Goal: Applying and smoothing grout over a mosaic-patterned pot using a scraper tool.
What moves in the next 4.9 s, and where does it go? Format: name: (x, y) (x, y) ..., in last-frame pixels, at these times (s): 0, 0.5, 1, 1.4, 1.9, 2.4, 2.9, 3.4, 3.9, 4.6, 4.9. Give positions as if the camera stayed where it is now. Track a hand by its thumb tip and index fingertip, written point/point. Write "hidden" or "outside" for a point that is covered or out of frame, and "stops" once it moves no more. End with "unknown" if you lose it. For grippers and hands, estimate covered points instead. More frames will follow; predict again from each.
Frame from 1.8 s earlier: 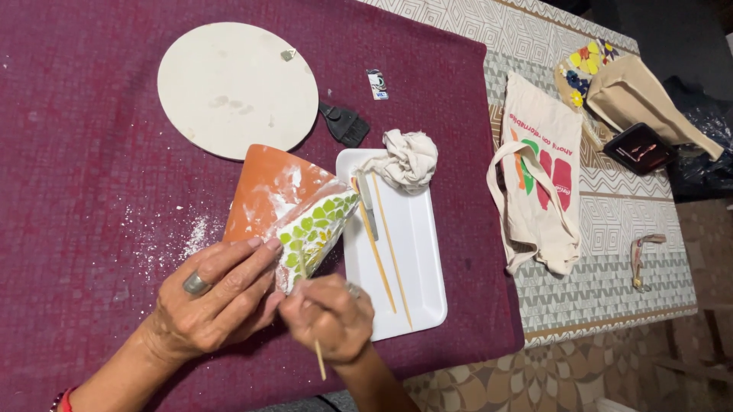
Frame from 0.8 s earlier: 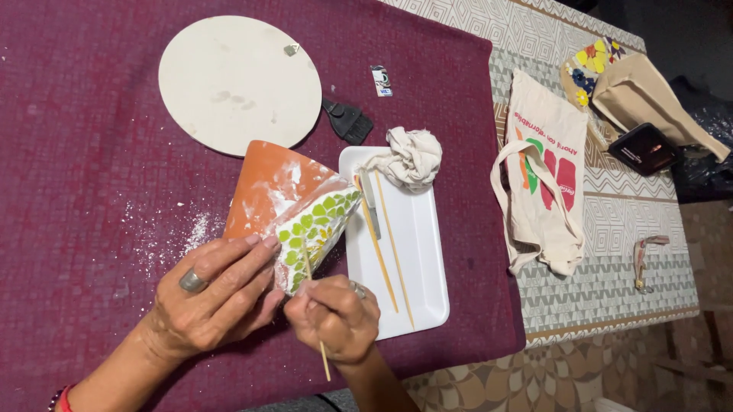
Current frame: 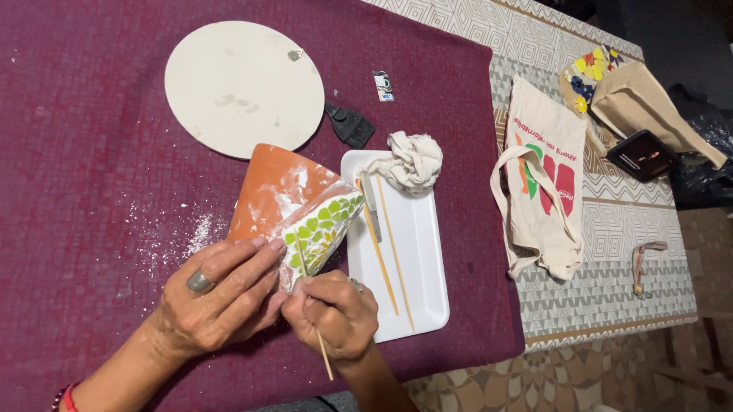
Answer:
terracotta pot with green mosaic: (291, 215) (290, 215) (277, 212) stops
thin wooden skewer: (315, 309) (329, 305) (307, 313) (308, 322) (321, 305) (319, 305) (318, 306) (337, 290) stops
left hand: (286, 293)/(274, 275) (288, 292)/(274, 275) (277, 287)/(245, 262) (275, 285)/(242, 262) (276, 286)/(244, 263) (276, 285)/(244, 262) (274, 285)/(244, 260) (280, 300)/(293, 262) (278, 301)/(288, 267) stops
right hand: (300, 286)/(316, 312) (306, 272)/(326, 302) (286, 290)/(303, 307) (287, 289)/(304, 310) (310, 281)/(315, 301) (304, 278)/(312, 304) (297, 281)/(314, 306) (316, 266)/(333, 290) (318, 267)/(338, 293) (312, 264)/(336, 292) (312, 262)/(336, 292)

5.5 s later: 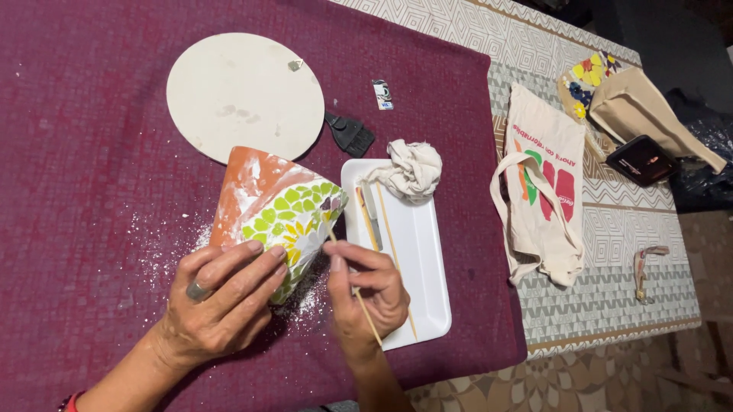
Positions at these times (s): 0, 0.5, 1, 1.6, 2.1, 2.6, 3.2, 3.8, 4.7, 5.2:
thin wooden skewer: (355, 287) (347, 281) (345, 283) (354, 279) (357, 279) (355, 271) (351, 270) (351, 259) stops
right hand: (335, 259)/(348, 280) (331, 255)/(342, 279) (329, 258)/(340, 287) (340, 255)/(348, 280) (344, 254)/(352, 280) (342, 245)/(348, 268) (339, 249)/(346, 271) (332, 235)/(340, 245) (328, 237)/(341, 257) (332, 239)/(347, 262)

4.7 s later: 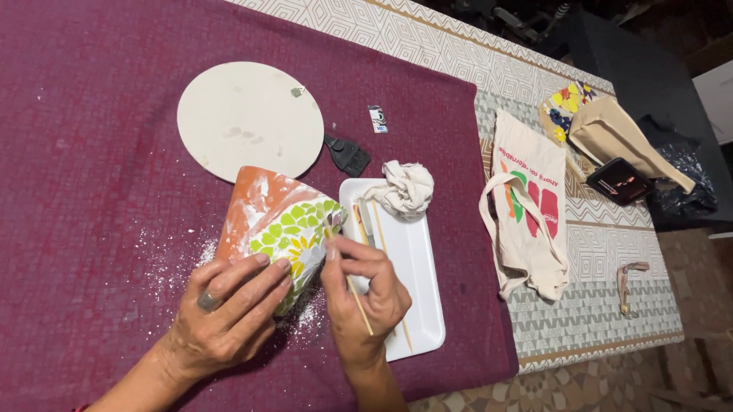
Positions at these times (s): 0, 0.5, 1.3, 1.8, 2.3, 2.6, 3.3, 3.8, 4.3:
terracotta pot with green mosaic: (275, 237) (278, 238) (281, 241) (304, 243) (313, 246) (310, 248) (288, 245) stops
thin wooden skewer: (348, 277) (351, 274) (328, 280) (334, 288) (356, 289) (376, 295) (389, 262) hidden hidden
left hand: (279, 311)/(288, 282) (284, 315)/(294, 285) (298, 312)/(302, 284) (329, 282)/(342, 258) (336, 278)/(351, 261) (346, 276)/(364, 259) (361, 305)/(377, 263) (362, 282)/(377, 238) (375, 288)/(377, 258)
right hand: (329, 250)/(341, 269) (333, 252)/(347, 274) (316, 265)/(324, 277) (334, 287)/(332, 292) (349, 294)/(356, 290) (374, 283)/(374, 283) (393, 285)/(385, 284) (372, 221)/(369, 226) (377, 226)/(368, 227)

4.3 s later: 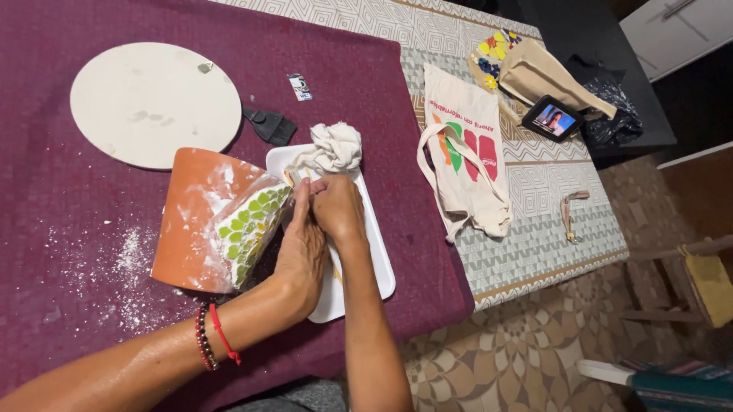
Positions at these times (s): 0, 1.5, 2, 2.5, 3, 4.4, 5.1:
terracotta pot with green mosaic: (218, 221) (207, 213) (200, 209) (199, 210) (198, 210) (197, 212) (205, 212)
left hand: (313, 249)/(315, 223) (263, 271)/(285, 236) (260, 288)/(261, 251) (265, 297)/(259, 251) stops
right hand: (312, 192)/(304, 195) (270, 154)/(293, 122) (268, 154)/(297, 116) (267, 161)/(301, 126) (263, 161)/(296, 128) (250, 165)/(293, 129) (274, 146)/(310, 114)

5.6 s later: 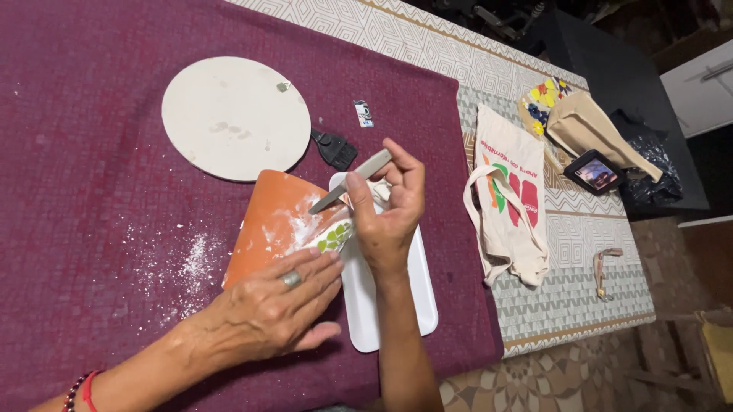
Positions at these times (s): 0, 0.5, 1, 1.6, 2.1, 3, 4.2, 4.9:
terracotta pot with green mosaic: (286, 235) (288, 233) (289, 232) (288, 232) (292, 235) (304, 239) stops
metal scraper with grey handle: (350, 181) (340, 162) (333, 165) (343, 169) (347, 180) (385, 188) (384, 197) (384, 202)
left hand: (347, 326)/(344, 278) (333, 321)/(331, 276) (333, 320)/(333, 274) (335, 322)/(335, 274) (337, 321)/(337, 275) (321, 295)/(324, 243) (315, 291)/(318, 241) (313, 290)/(317, 242)
right hand: (352, 176)/(387, 144) (339, 155)/(366, 114) (329, 160)/(356, 116) (338, 168)/(359, 120) (344, 179)/(362, 131) (386, 185)/(420, 162) (396, 194)/(418, 183) (397, 201)/(420, 191)

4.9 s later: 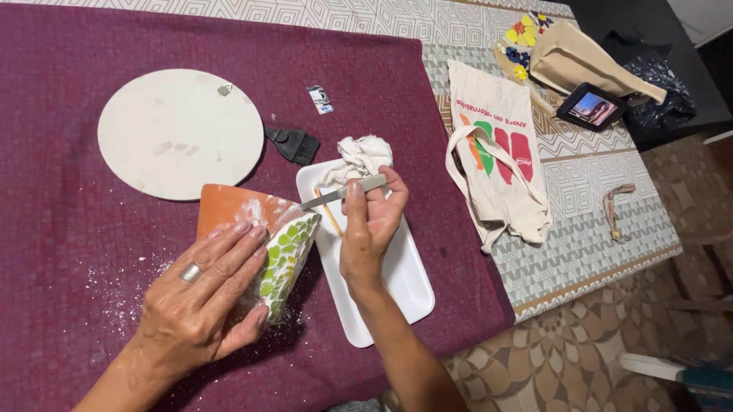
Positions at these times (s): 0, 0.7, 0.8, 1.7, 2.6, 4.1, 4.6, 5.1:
terracotta pot with green mosaic: (252, 250) (245, 249) (243, 249) (234, 252) stops
metal scraper with grey handle: (344, 192) (335, 197) (330, 197) (313, 190) (315, 186) (302, 182) (299, 171) (301, 180)
left hand: (270, 304)/(264, 254) (263, 299)/(255, 251) (258, 296)/(250, 251) (273, 334)/(269, 252) (274, 323)/(268, 251) (274, 324)/(271, 254) (275, 324)/(274, 254) (271, 319)/(280, 283)
right hand: (356, 189)/(380, 172) (347, 193)/(373, 184) (340, 194)/(368, 186) (299, 186)/(344, 161) (303, 181)/(351, 157) (289, 174)/(337, 150) (284, 168)/(325, 133) (292, 178)/(327, 132)

